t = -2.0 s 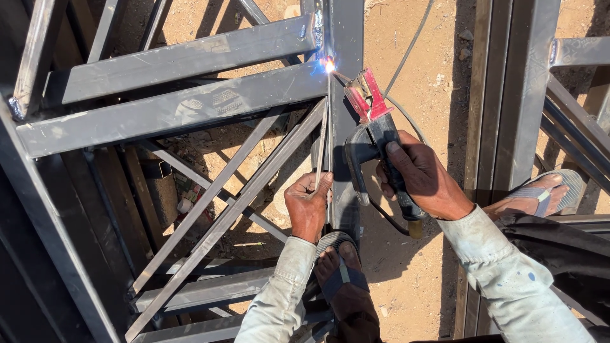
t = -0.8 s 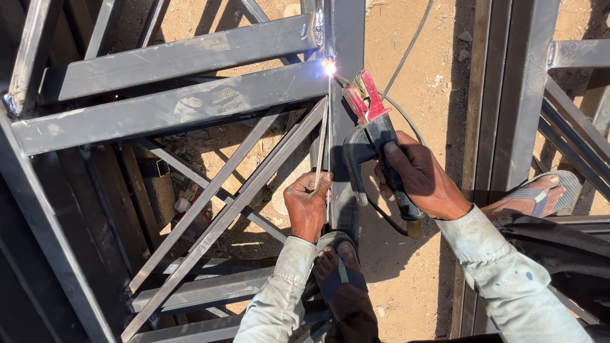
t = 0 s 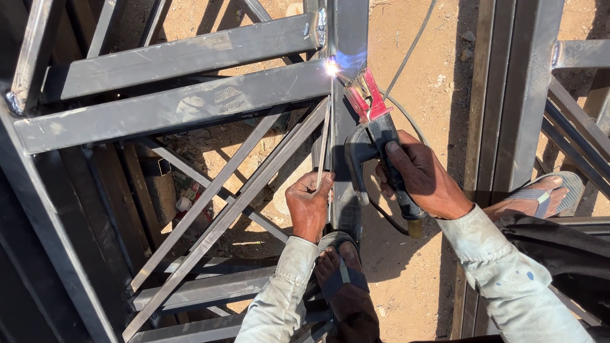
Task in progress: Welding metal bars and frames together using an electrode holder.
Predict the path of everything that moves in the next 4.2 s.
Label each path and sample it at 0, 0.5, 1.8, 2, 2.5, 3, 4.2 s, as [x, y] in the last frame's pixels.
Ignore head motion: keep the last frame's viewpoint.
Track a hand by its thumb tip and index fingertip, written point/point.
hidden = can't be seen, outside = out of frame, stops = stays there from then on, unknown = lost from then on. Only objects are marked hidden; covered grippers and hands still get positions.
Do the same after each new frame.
red and black electrode holder: [385, 138] [384, 137] [383, 137] [382, 137] [404, 138] [422, 141] [388, 140]
right hand: [390, 142]/[374, 154] [389, 142]/[371, 149] [388, 141]/[372, 153] [386, 141]/[367, 147] [393, 183]/[389, 153] [436, 167]/[415, 161] [395, 161]/[393, 155]

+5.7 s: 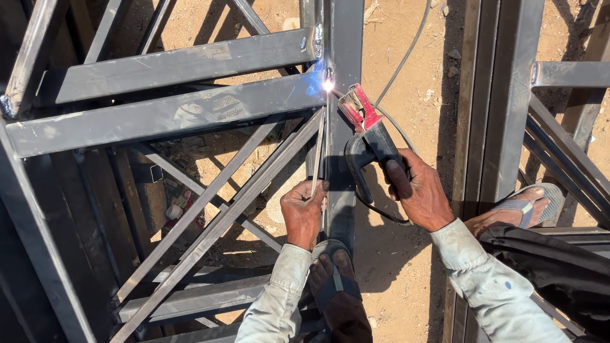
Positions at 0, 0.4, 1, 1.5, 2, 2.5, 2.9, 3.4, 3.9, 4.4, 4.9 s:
right hand: [386, 164]/[385, 161] [384, 164]/[385, 161] [384, 165]/[384, 162] [383, 165]/[383, 163] [382, 165]/[383, 161] [383, 163]/[382, 161] [381, 164]/[382, 162] [400, 156]/[381, 162] [385, 162]/[383, 155] stops

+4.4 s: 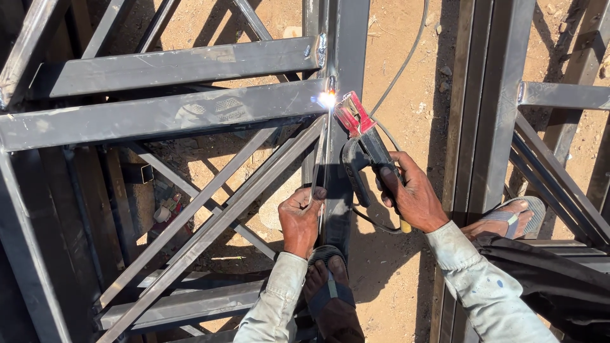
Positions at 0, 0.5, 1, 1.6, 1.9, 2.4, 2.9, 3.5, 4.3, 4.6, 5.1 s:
red and black electrode holder: [374, 152] [373, 152] [372, 151] [377, 150] [371, 151] [370, 150] [370, 150] [389, 138] [383, 138] stops
right hand: [381, 169]/[379, 162] [379, 170]/[377, 164] [381, 170]/[377, 164] [391, 168]/[382, 165] [383, 169]/[377, 164] [382, 169]/[377, 166] [381, 169]/[375, 164] [399, 165]/[402, 145] [394, 166]/[400, 140] stops

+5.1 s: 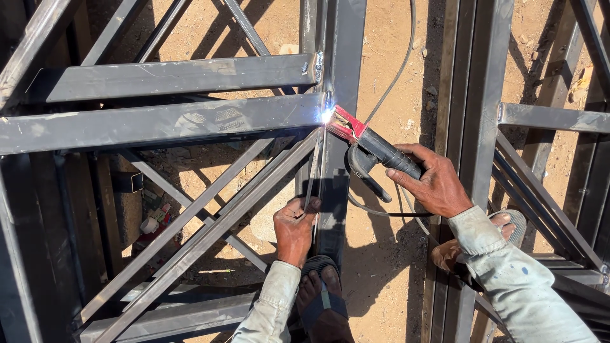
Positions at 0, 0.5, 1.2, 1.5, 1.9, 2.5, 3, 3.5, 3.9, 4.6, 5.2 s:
red and black electrode holder: [376, 149] [386, 147] [375, 148] [382, 144] [435, 157] [505, 160] [520, 148] [511, 159] [500, 156] [479, 168] [497, 187]
thin grey welding rod: [310, 186] [310, 186] [310, 187] [311, 186] [293, 180] [375, 199] [424, 160] [399, 155] [388, 162] [361, 156] [326, 170]
thin grey welding rod: hidden hidden hidden hidden hidden hidden [420, 153] [385, 153] [375, 161] [366, 152] [355, 126]
left hand: [321, 204]/[320, 202] [321, 204]/[320, 203] [321, 204]/[320, 203] [320, 204]/[319, 201] [301, 205]/[297, 200] [381, 205]/[381, 196] [433, 155]/[433, 151] [390, 165]/[388, 160] [380, 169]/[378, 165] [359, 162]/[357, 154] [297, 173]/[308, 144]
right hand: [388, 176]/[393, 151] [402, 170]/[406, 155] [393, 175]/[402, 153] [400, 171]/[405, 148] [492, 177]/[428, 171] [485, 204]/[509, 146] [507, 185]/[535, 147] [512, 203]/[487, 163] [500, 205]/[478, 176] [488, 212]/[467, 165] [499, 239]/[479, 189]

